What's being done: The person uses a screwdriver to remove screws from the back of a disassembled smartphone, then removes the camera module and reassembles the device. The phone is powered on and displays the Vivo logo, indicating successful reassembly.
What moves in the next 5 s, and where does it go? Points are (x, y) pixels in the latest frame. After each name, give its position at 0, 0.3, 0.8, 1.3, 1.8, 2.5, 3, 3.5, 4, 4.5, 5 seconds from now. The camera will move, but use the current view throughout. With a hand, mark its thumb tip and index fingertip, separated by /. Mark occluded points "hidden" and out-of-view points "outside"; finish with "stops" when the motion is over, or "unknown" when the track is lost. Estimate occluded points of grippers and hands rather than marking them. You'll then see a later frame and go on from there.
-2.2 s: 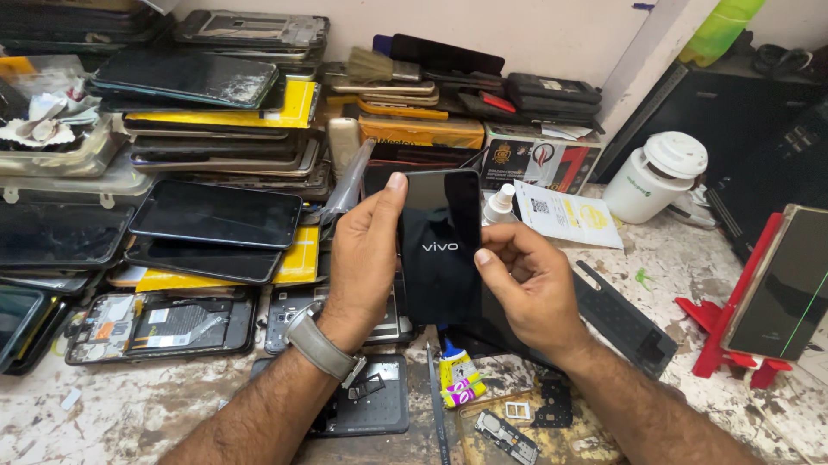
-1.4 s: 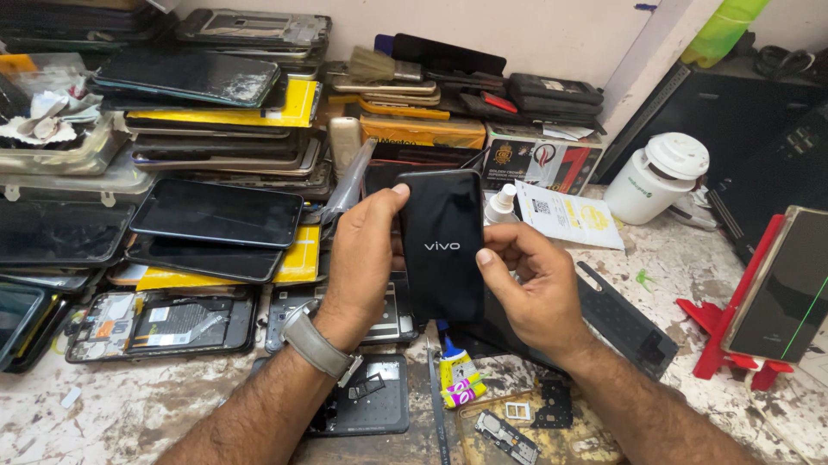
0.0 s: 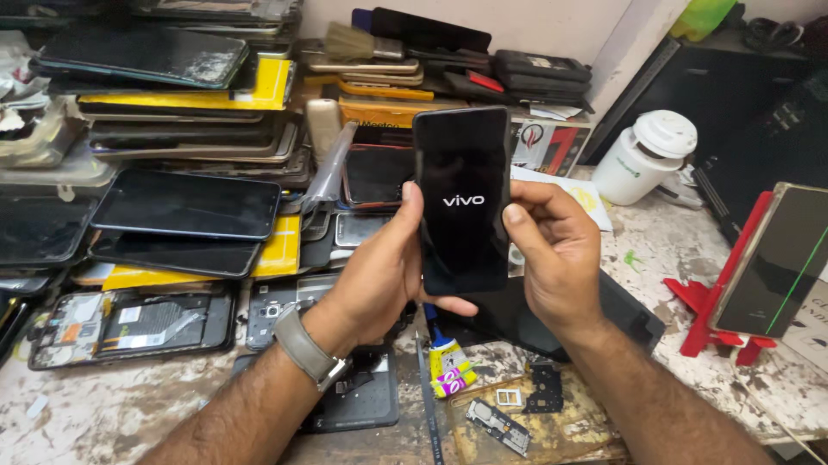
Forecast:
left hand: (407, 189)/(473, 203) (399, 186)/(476, 213) (396, 186)/(467, 201) (397, 186)/(459, 198) (399, 185)/(459, 209) (421, 191)/(458, 196) (422, 190)/(462, 199) (420, 187)/(459, 200) (409, 188)/(451, 192) (388, 189)/(455, 217) (389, 189)/(452, 214)
right hand: (511, 211)/(503, 192) (505, 225)/(516, 204) (502, 220)/(509, 206) (497, 212)/(499, 192) (499, 214)/(504, 191) (499, 207)/(509, 191) (505, 210)/(515, 193) (506, 207)/(501, 190) (503, 214)/(514, 196) (493, 220)/(499, 198) (493, 219)/(498, 197)

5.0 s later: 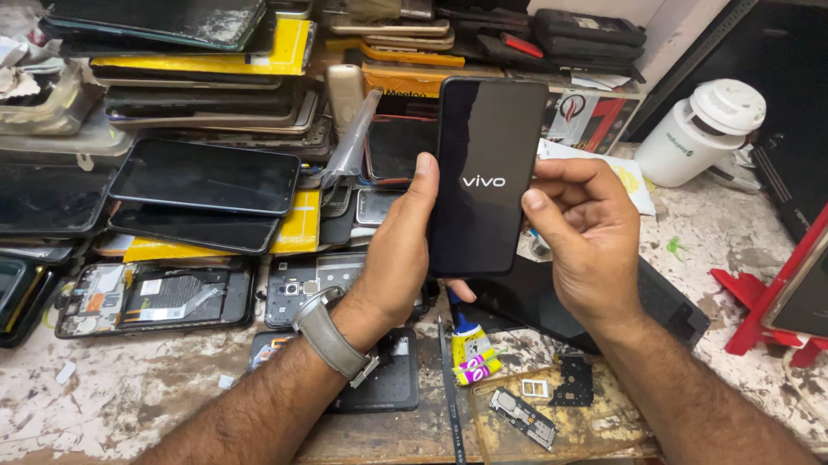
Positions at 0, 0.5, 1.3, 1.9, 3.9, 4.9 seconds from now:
black Vivo smartphone: (484, 178) (478, 184) (474, 148) (473, 170) (444, 177) (457, 173)
left hand: (420, 159)/(486, 189) (419, 162)/(485, 194) (404, 80)/(467, 88) (422, 115)/(484, 126) (390, 166)/(458, 180) (401, 158)/(471, 192)
right hand: (531, 195)/(538, 171) (526, 198)/(530, 173) (492, 153)/(494, 132) (504, 172)/(512, 149) unknown

